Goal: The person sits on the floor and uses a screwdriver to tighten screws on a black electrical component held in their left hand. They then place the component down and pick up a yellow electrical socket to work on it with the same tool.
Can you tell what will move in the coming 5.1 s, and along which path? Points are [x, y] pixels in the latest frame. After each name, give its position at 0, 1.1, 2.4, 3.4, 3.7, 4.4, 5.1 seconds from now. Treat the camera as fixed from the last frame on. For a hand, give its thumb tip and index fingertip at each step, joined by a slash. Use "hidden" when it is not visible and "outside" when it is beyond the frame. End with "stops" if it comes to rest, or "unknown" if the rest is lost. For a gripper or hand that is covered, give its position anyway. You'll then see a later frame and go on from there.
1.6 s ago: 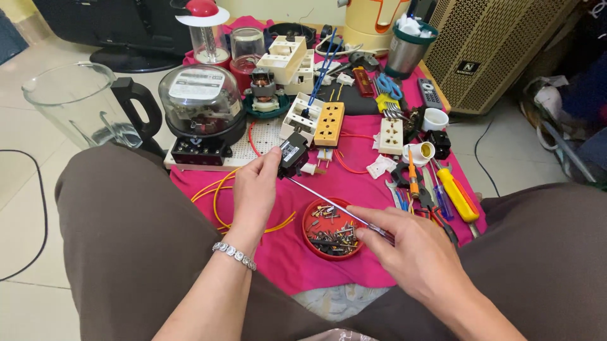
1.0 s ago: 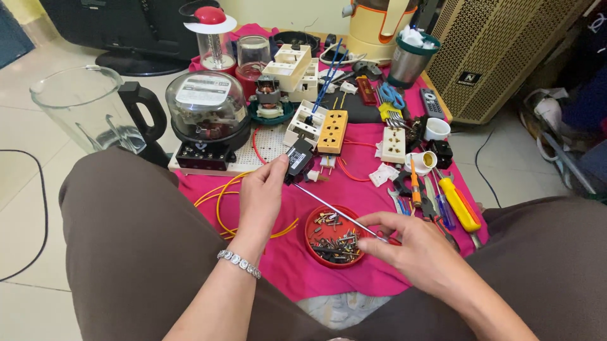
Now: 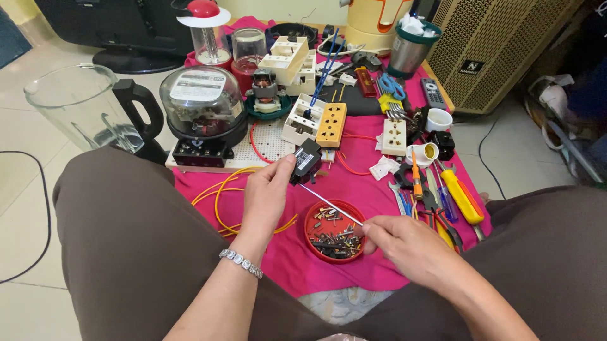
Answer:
black circuit breaker: [305, 161] [266, 151] [257, 154] [272, 158] [274, 161] [275, 170] [278, 172]
long red-handled screwdriver: [357, 222] [306, 200] [466, 187] [419, 207] [351, 219] [331, 230] [333, 228]
left hand: [289, 159]/[294, 169] [248, 158]/[283, 159] [241, 163]/[271, 161] [255, 163]/[282, 163] [252, 163]/[278, 169] [249, 170]/[266, 173] [246, 169]/[269, 173]
right hand: [369, 227]/[363, 246] [295, 217]/[304, 227] [446, 202]/[450, 207] [411, 217]/[409, 203] [367, 242]/[355, 226] [353, 257]/[335, 230] [352, 252]/[340, 228]

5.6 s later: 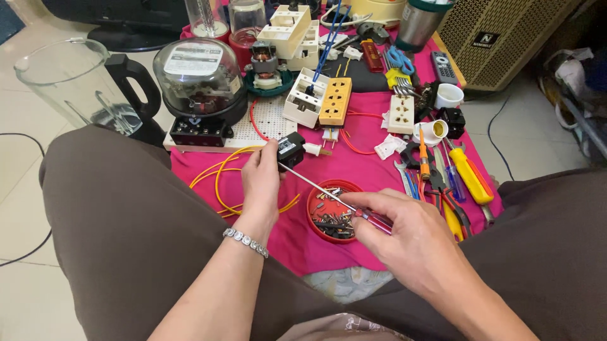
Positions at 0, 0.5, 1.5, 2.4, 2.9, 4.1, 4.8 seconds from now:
black circuit breaker: [289, 152] [287, 144] [280, 139] stops
long red-handled screwdriver: [342, 203] [339, 206] [331, 210] [335, 206] [333, 208] [331, 208] [329, 217]
left hand: [270, 142]/[283, 150] [266, 139]/[280, 143] [254, 135]/[274, 138] stops
right hand: [361, 226]/[348, 204] [364, 218]/[339, 206] [353, 224]/[345, 232] [350, 231]/[352, 219] [346, 233]/[349, 219] [348, 226]/[344, 225] [346, 223]/[338, 228]

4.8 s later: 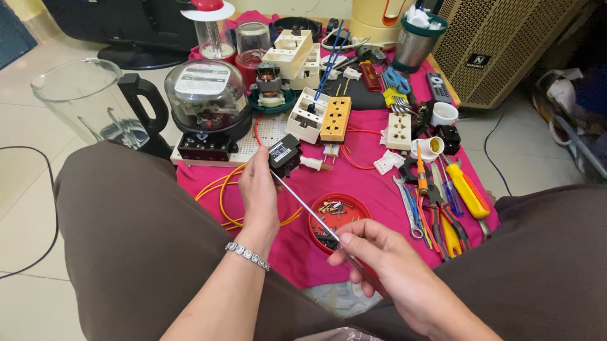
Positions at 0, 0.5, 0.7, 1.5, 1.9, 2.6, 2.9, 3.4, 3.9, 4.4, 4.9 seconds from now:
black circuit breaker: [284, 155] [283, 155] [284, 153] [287, 153] [275, 154] [270, 156] stops
left hand: [260, 150]/[279, 155] [259, 150]/[278, 153] [259, 150]/[278, 152] [262, 150]/[281, 153] [250, 152]/[269, 153] [243, 156]/[263, 159] [244, 156]/[262, 159] stops
right hand: [346, 237]/[338, 242] [355, 230]/[344, 244] [355, 232]/[337, 249] [352, 235]/[329, 229] [337, 243]/[326, 236] [338, 255]/[324, 234] [338, 253]/[324, 234] [336, 253]/[324, 235] [336, 252]/[324, 237] [341, 253]/[328, 235] [341, 250]/[330, 233]

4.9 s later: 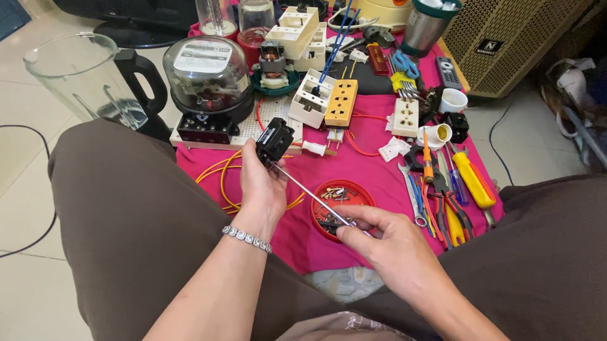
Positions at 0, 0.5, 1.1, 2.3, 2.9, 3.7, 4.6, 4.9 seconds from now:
black circuit breaker: [274, 141] [282, 141] [288, 140] [286, 138] stops
left hand: [248, 142]/[264, 141] [255, 139]/[274, 139] [262, 136]/[280, 138] [261, 135]/[278, 133] [261, 134]/[280, 135] [261, 132]/[281, 134] [263, 128]/[283, 134] [262, 128]/[282, 128]
right hand: [344, 235]/[333, 218] [348, 232]/[333, 215] [345, 241]/[347, 231] [351, 224]/[342, 224] [356, 219]/[338, 220] [346, 229]/[338, 218] [347, 220]/[327, 214] [355, 214]/[347, 234]

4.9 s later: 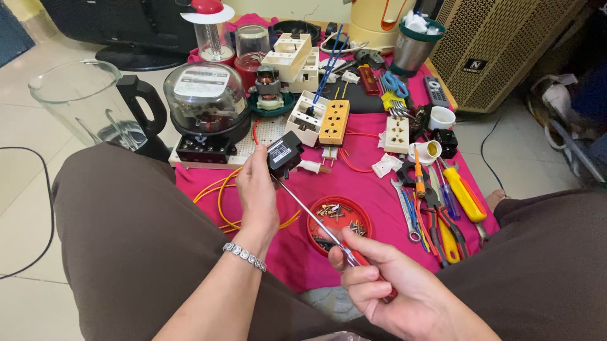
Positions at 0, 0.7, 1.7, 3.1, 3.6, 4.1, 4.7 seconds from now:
black circuit breaker: [285, 154] [276, 149] [327, 177] [421, 114] [419, 112] [415, 115] [415, 115]
long red-handled screwdriver: [334, 238] [330, 242] [365, 184] [449, 114] [437, 96] [352, 122] [300, 144]
yellow socket strip with red cord: [334, 122] [334, 122] [334, 122] [334, 122] [334, 122] [334, 124] [274, 157]
left hand: [259, 149]/[278, 148] [258, 149]/[278, 151] [330, 178]/[320, 167] [299, 157]/[299, 159] [298, 165]/[303, 161] [301, 169]/[299, 160] [265, 142]/[279, 148]
right hand: [351, 231]/[343, 252] [345, 258]/[329, 245] [336, 191]/[344, 190] [418, 120]/[432, 128] [417, 101]/[441, 105] [330, 130]/[344, 141] [279, 175]/[291, 155]

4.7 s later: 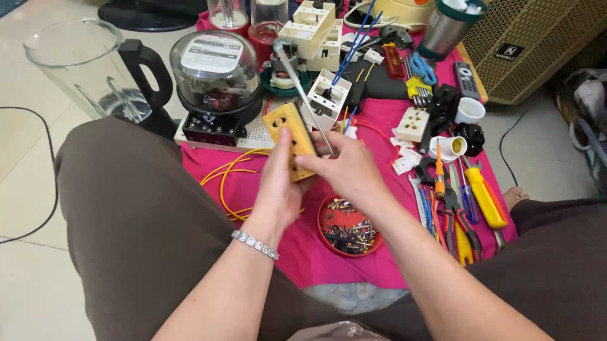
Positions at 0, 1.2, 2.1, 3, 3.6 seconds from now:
long red-handled screwdriver: [320, 128] [447, 107] [419, 181] [415, 157] [324, 189]
yellow socket strip with red cord: [291, 140] [260, 146] [276, 150] [290, 131] [290, 129]
left hand: [283, 125]/[297, 131] [235, 131]/[264, 140] [271, 141]/[278, 146] [298, 148]/[275, 125] [305, 134]/[304, 130]
right hand: [296, 160]/[309, 139] [406, 125]/[412, 109] [401, 197]/[400, 186] [378, 178]/[378, 166] [312, 230]/[312, 218]

